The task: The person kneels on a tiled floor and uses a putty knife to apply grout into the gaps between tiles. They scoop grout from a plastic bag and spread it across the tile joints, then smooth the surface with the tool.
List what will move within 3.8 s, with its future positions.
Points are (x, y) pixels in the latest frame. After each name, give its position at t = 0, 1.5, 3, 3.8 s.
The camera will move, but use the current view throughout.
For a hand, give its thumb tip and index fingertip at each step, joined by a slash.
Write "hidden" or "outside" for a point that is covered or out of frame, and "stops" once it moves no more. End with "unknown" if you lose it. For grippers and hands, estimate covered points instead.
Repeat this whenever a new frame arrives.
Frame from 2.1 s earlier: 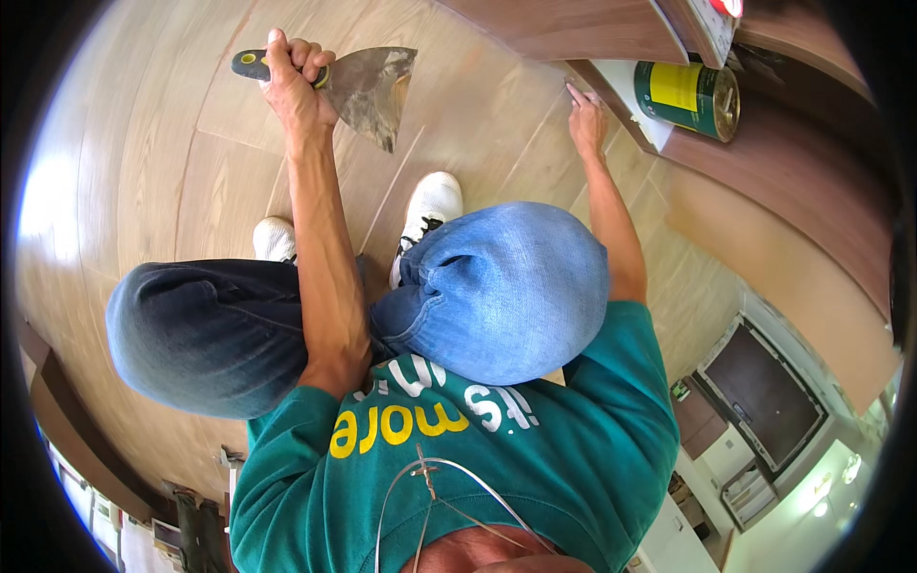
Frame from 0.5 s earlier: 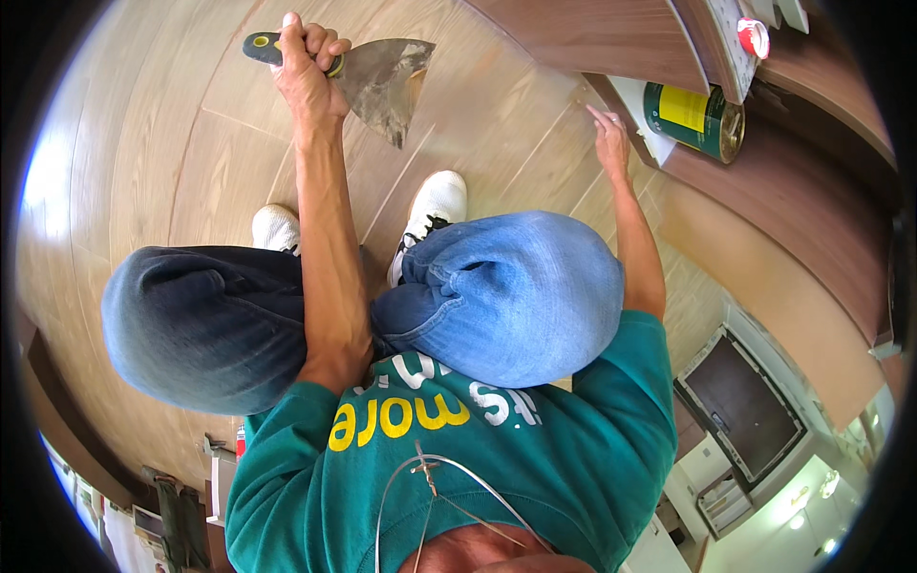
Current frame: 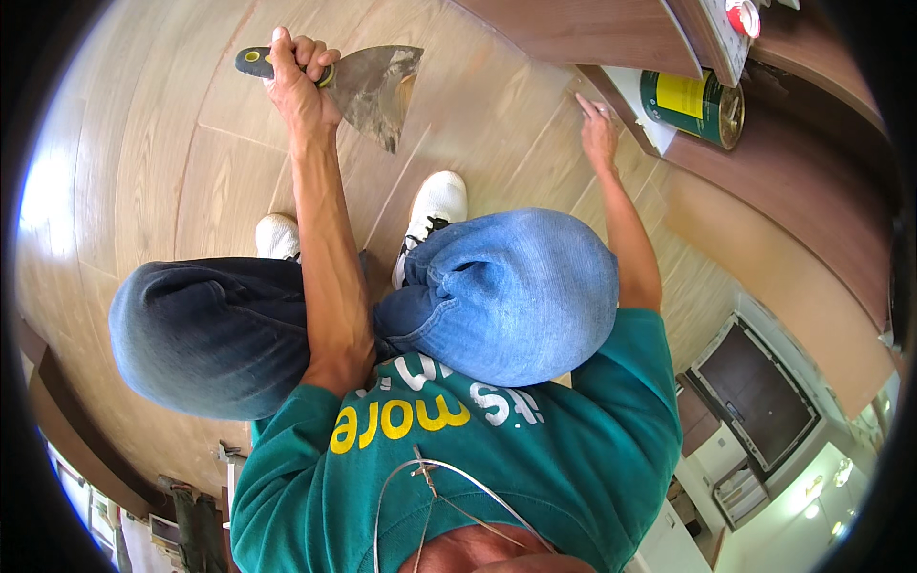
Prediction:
wide putty knife with black and yellow handle: (348, 80) (338, 84) (327, 84) (324, 80)
flat dark scraper blade: (583, 99) (572, 82) (534, 69) (534, 63)
left hand: (278, 33)/(291, 52) (261, 42)/(275, 61) (253, 37)/(268, 62) (248, 37)/(264, 64)
right hand: (587, 119)/(577, 95) (573, 100)/(568, 80) (546, 87)/(536, 63) (542, 77)/(529, 57)

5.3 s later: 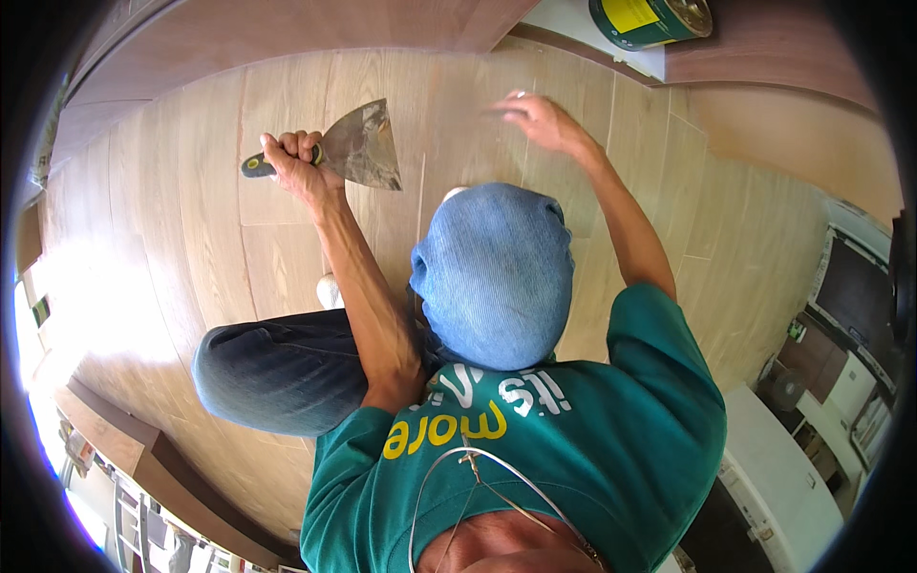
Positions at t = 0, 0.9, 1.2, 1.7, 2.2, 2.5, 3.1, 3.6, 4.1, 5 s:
wide putty knife with black and yellow handle: (334, 152) (335, 151) (336, 154) (339, 153) (339, 154) (341, 152) (327, 160) (287, 168) (274, 172) (301, 167)
flat dark scraper blade: (497, 109) (497, 53) (513, 45) (523, 64) (528, 73) (539, 73) (417, 146) (378, 204) (401, 199) (366, 92)
left hand: (260, 137)/(282, 155) (261, 131)/(280, 152) (263, 134)/(282, 155) (267, 136)/(285, 156) (266, 137)/(284, 152) (267, 136)/(286, 152) (262, 163)/(275, 171) (218, 165)/(236, 182) (197, 194)/(224, 204) (227, 185)/(247, 188)
right hand: (509, 116)/(485, 111) (513, 61)/(495, 47) (528, 56)/(506, 41) (539, 72)/(523, 55) (543, 84)/(523, 68) (549, 85)/(535, 69) (435, 165)/(404, 148) (394, 211)/(369, 196) (409, 205)/(389, 194) (377, 88)/(346, 93)

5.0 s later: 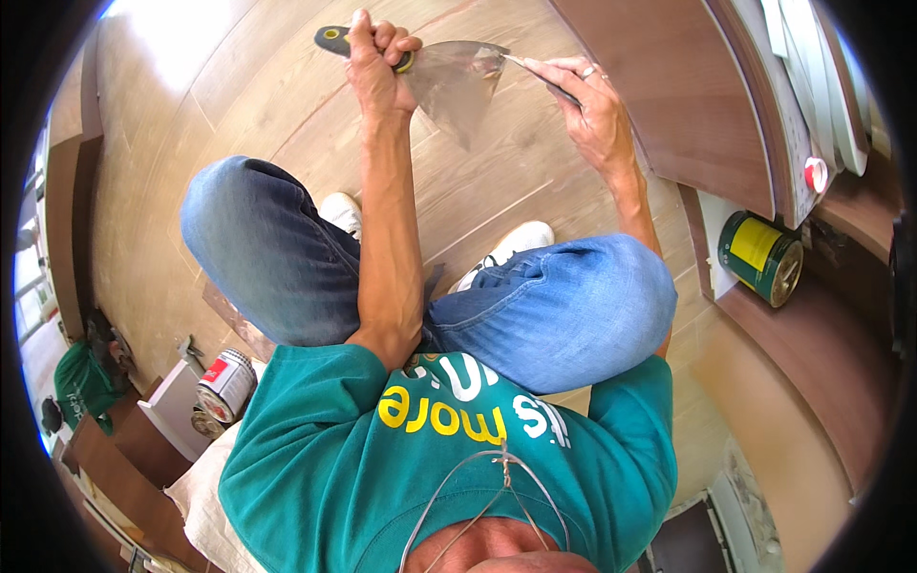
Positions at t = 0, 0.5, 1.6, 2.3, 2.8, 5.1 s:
wide putty knife with black and yellow handle: (427, 70) (393, 78) (385, 82) (407, 85) (392, 79) hidden
flat dark scraper blade: (545, 80) (559, 97) (571, 82) (500, 66) (496, 80) (317, 76)
left hand: (359, 14)/(369, 35) (335, 38)/(351, 61) (329, 44)/(344, 65) (341, 70)/(358, 80) (335, 67)/(354, 75) unknown
right hand: (554, 87)/(532, 63) (565, 106)/(546, 90) (577, 89)/(563, 75) (500, 73)/(482, 52) (503, 84)/(480, 63) (311, 78)/(306, 75)

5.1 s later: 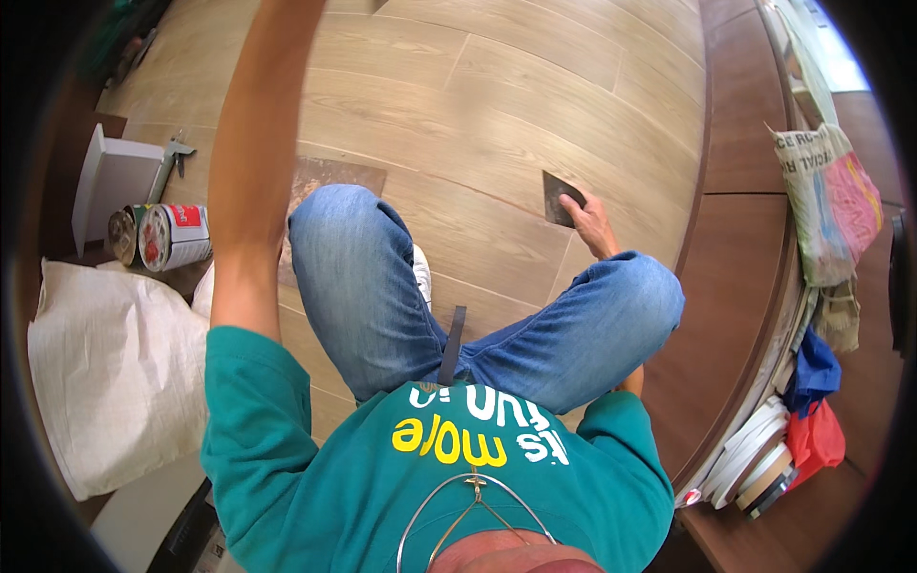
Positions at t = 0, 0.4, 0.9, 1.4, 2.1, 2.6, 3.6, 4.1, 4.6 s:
wide putty knife with black and yellow handle: hidden (230, 165) (223, 252) (262, 286) (259, 284) (254, 291) hidden hidden hidden
flat dark scraper blade: (562, 199) (522, 92) (300, 218) (330, 209) (307, 227) (313, 215) (326, 206) (321, 206) (328, 199)
right hand: (561, 197)/(556, 184) (520, 101)/(508, 92) (306, 220)/(292, 217) (333, 210)/(327, 207) (322, 231)/(308, 226) (325, 223)/(304, 219) (336, 212)/(326, 207) (328, 217)/(319, 211) (336, 201)/(334, 197)

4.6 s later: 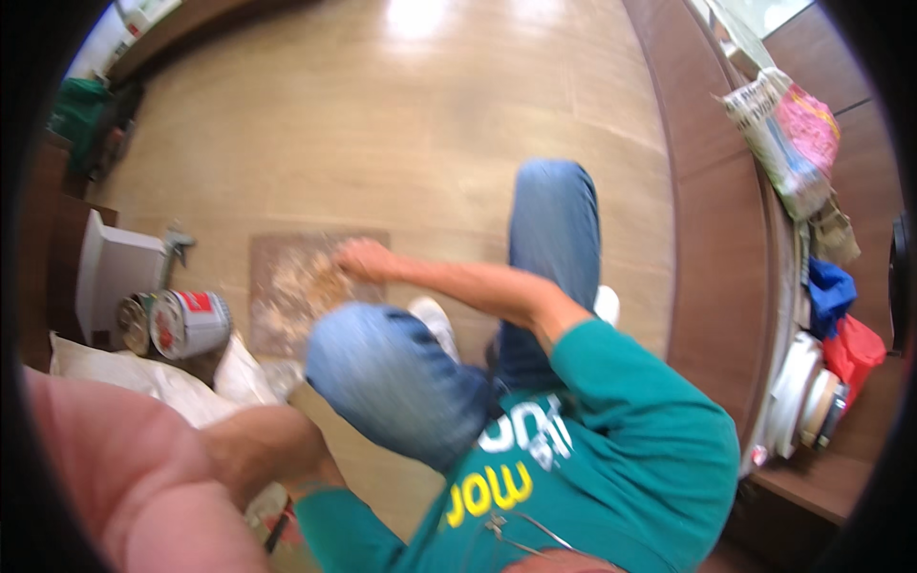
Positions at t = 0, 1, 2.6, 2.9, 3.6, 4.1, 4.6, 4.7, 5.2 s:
flat dark scraper blade: (338, 266) (335, 283) (342, 252) (351, 249) (345, 262) (354, 249) (355, 256) stops
clear plastic cup: (282, 378) (282, 378) (282, 378) (282, 378) (279, 377) (278, 368) (302, 333) (303, 327) (304, 316)
right hand: (346, 267)/(343, 264) (342, 283)/(334, 280) (351, 250)/(340, 250) (356, 248)/(346, 247) (341, 261)/(337, 253) (351, 250)/(349, 243) (352, 254)/(349, 248) stops

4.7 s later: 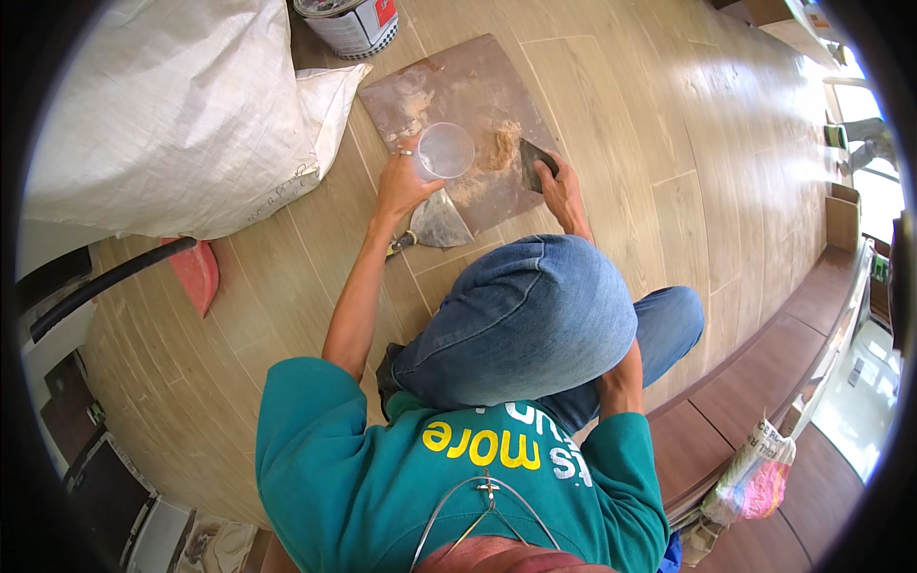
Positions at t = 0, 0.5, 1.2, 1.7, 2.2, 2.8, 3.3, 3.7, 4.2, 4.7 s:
flat dark scraper blade: (536, 163) (533, 165) (536, 165) (529, 159) (507, 144) (495, 155) (504, 165) (503, 148) (531, 179) (496, 159)
clear plastic cup: (444, 152) (456, 147) (463, 147) (422, 130) (385, 128) (389, 133) stops
left hand: (442, 177)/(424, 138) (446, 171)/(435, 131) (448, 166)/(442, 125) (438, 153)/(409, 116) (416, 141)/(384, 120) (415, 145)/(391, 126) (416, 145)/(392, 129) (417, 148)/(391, 130) stops
right hand: (539, 164)/(538, 154) (535, 163)/(536, 152) (539, 165)/(539, 154) (531, 158)/(531, 148) (512, 151)/(513, 146) (521, 170)/(511, 164) (514, 169)/(503, 163) (509, 150)/(501, 142) (527, 170)/(529, 168) (510, 165)/(500, 154)

